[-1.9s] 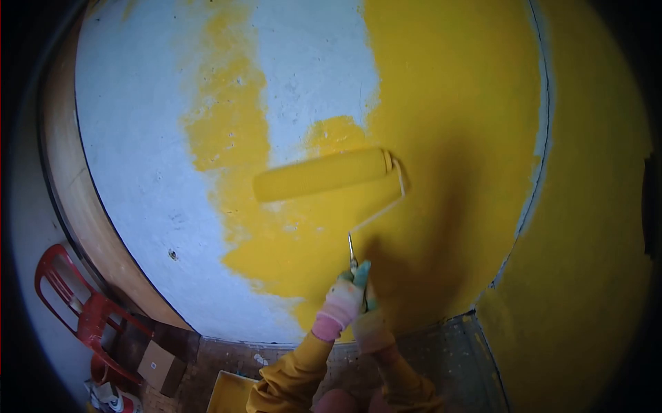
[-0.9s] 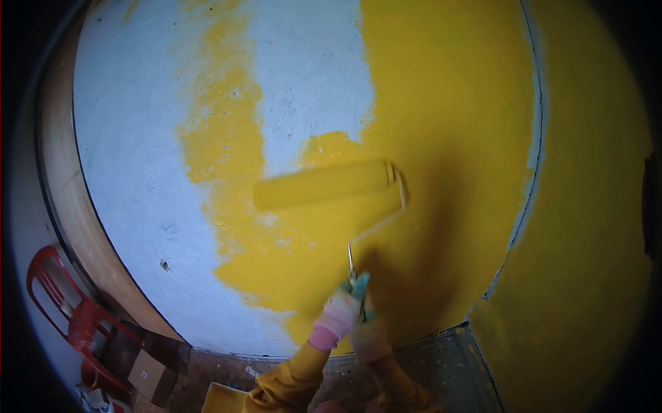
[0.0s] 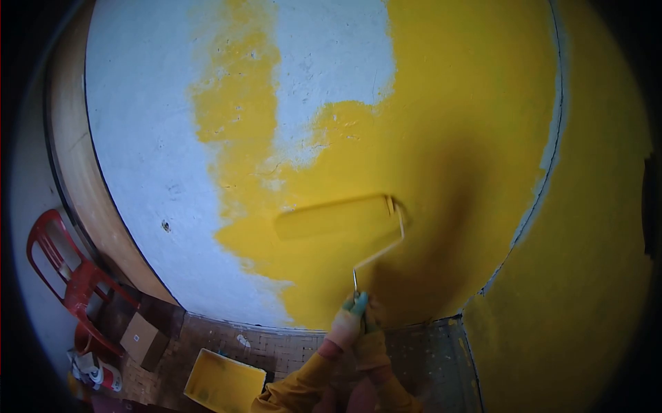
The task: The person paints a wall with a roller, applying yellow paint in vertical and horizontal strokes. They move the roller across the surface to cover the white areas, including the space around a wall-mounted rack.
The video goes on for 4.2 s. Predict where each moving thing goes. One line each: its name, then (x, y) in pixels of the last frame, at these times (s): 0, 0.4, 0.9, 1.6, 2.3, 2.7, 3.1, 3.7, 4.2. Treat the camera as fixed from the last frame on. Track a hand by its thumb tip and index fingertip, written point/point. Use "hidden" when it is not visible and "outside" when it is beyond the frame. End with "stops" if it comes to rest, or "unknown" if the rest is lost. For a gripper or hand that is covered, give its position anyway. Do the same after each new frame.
yellow paint roller: (334, 217) (336, 238) (332, 229) (301, 240) (267, 212) (268, 212) (279, 231) (281, 236) (295, 250)
left hand: (364, 296)/(371, 298) (366, 309)/(369, 313) (369, 300)/(374, 305) (324, 333)/(330, 324) (287, 299)/(298, 305) (286, 302)/(297, 308) (301, 295)/(304, 300) (314, 294)/(312, 310) (324, 305)/(322, 320)
right hand: (353, 323)/(365, 301) (352, 333)/(362, 314) (360, 327)/(371, 304) (327, 339)/(331, 330) (286, 314)/(289, 305) (285, 311)/(289, 303) (296, 326)/(299, 319) (301, 327)/(304, 326) (310, 339)/(315, 339)

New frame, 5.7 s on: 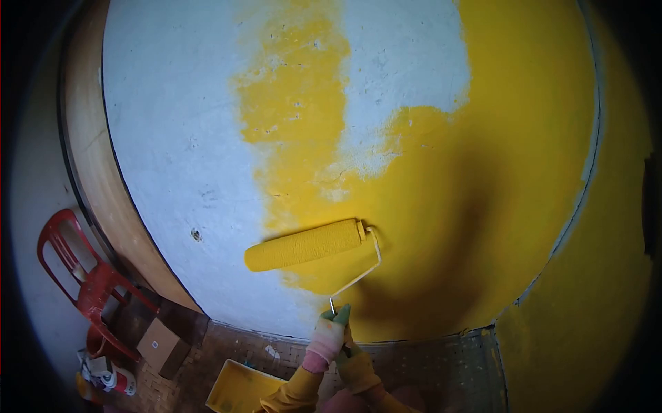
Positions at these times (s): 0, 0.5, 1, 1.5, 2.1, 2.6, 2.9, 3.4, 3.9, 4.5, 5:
yellow paint roller: (305, 245) (303, 219) (317, 230) (303, 225) (284, 194) (277, 192) (301, 185) (293, 154) (299, 138) (350, 170) (349, 201)
left hand: (348, 305)/(347, 321) (338, 295)/(338, 307) (348, 302)/(344, 310) (344, 290)/(345, 297) (329, 273)/(329, 287) (322, 268)/(321, 282) (340, 260)/(338, 276) (338, 235)/(331, 253) (339, 229)/(328, 245) (380, 255)/(374, 269) (375, 270)/(362, 282)
right hand: (338, 349)/(340, 345) (316, 341)/(317, 324) (328, 341)/(338, 320) (335, 330)/(339, 315) (325, 327)/(324, 319) (313, 317)/(312, 306) (326, 314)/(328, 308) (320, 294)/(323, 292) (309, 294)/(309, 291) (346, 309)/(347, 304) (347, 315)/(346, 312)

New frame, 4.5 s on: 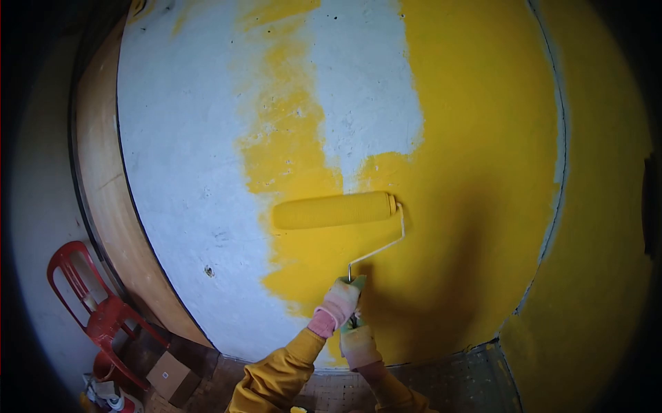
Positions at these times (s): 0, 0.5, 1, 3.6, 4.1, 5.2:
yellow paint roller: (334, 211) (338, 236) (336, 187) (371, 77) (390, 195) (312, 187)
left hand: (363, 277)/(361, 289) (363, 292)/(354, 304) (367, 263)/(359, 273) outside/(360, 405) (438, 340)/(426, 317) (349, 290)/(341, 276)
right hand: (340, 326)/(341, 322) (344, 334)/(342, 332) (349, 308)/(350, 310) (404, 184)/(408, 215) (416, 299)/(419, 317) (459, 381)/(453, 389)

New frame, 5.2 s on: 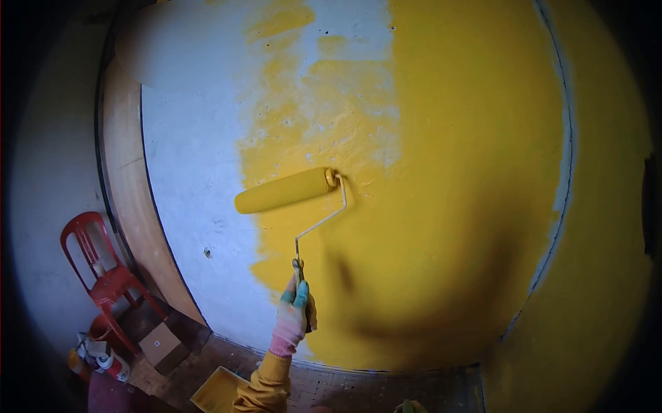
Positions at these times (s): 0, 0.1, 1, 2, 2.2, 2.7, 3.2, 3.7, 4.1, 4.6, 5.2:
yellow paint roller: (287, 190) (281, 171) (269, 140) (272, 192) (267, 173) (271, 184) (284, 210) (285, 209) (282, 203) (285, 218) (287, 191)
left hand: (304, 285)/(304, 272) (297, 266)/(299, 256) (283, 234)/(285, 243) (291, 277)/(290, 283) (282, 266)/(281, 274) (286, 276)/(285, 284) (298, 300)/(299, 307) (298, 307)/(291, 297) (288, 311)/(286, 299) (281, 313)/(290, 331) (282, 299)/(287, 313)
right hand: (410, 398)/(403, 405) (407, 397)/(400, 403) (398, 394)/(393, 398) (393, 395)/(389, 396) (389, 399)/(386, 401) (382, 409)/(379, 409) (366, 395)/(360, 399) (282, 284)/(288, 286) (280, 272)/(285, 279) (286, 275)/(285, 285) (284, 273)/(286, 275)

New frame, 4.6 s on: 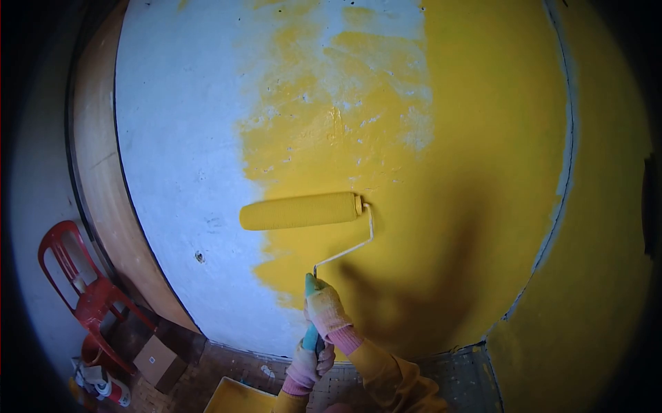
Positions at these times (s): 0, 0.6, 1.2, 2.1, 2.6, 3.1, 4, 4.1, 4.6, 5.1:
yellow paint roller: (301, 211) (298, 179) (318, 168) (304, 177) (317, 155) (314, 164) (304, 97) (309, 124) (302, 107) (321, 104)
left hand: (312, 322)/(326, 342) (309, 306)/(315, 320) (337, 300)/(344, 313) (334, 299)/(350, 312) (347, 276)/(364, 298) (347, 277)/(367, 302) (337, 228)/(347, 248) (345, 239)/(357, 265) (329, 230)/(342, 255) (341, 247)/(346, 271)
right hand: (305, 276)/(305, 288) (298, 273)/(301, 275) (327, 258)/(330, 263) (325, 254)/(324, 265) (340, 230)/(342, 243) (339, 234)/(340, 248) (319, 216)/(320, 200) (325, 205)/(328, 214) (317, 187)/(322, 198) (332, 195)/(340, 210)

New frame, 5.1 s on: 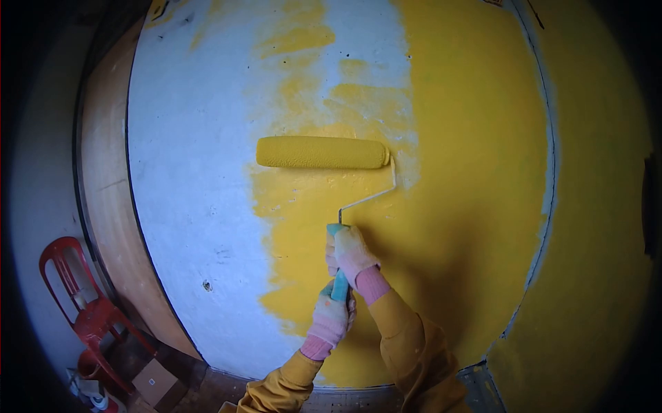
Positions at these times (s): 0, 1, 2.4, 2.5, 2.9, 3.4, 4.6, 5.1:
yellow paint roller: (323, 153) (319, 185) (344, 194) (346, 238) (346, 212) (342, 232) (349, 238) (352, 236)
left hand: (341, 274)/(346, 294) (353, 289)/(366, 308) (360, 310)/(368, 322) (360, 333)/(368, 345) (374, 333)/(374, 342) (398, 335)/(394, 342) (390, 342)/(388, 347) (397, 347)/(393, 349)
right hand: (332, 231)/(340, 243) (335, 254)/(340, 264) (348, 272)/(352, 278) (351, 300)/(355, 307) (351, 296)/(355, 301) (358, 306)/(362, 309) (357, 307)/(363, 311) (367, 306)/(371, 316)

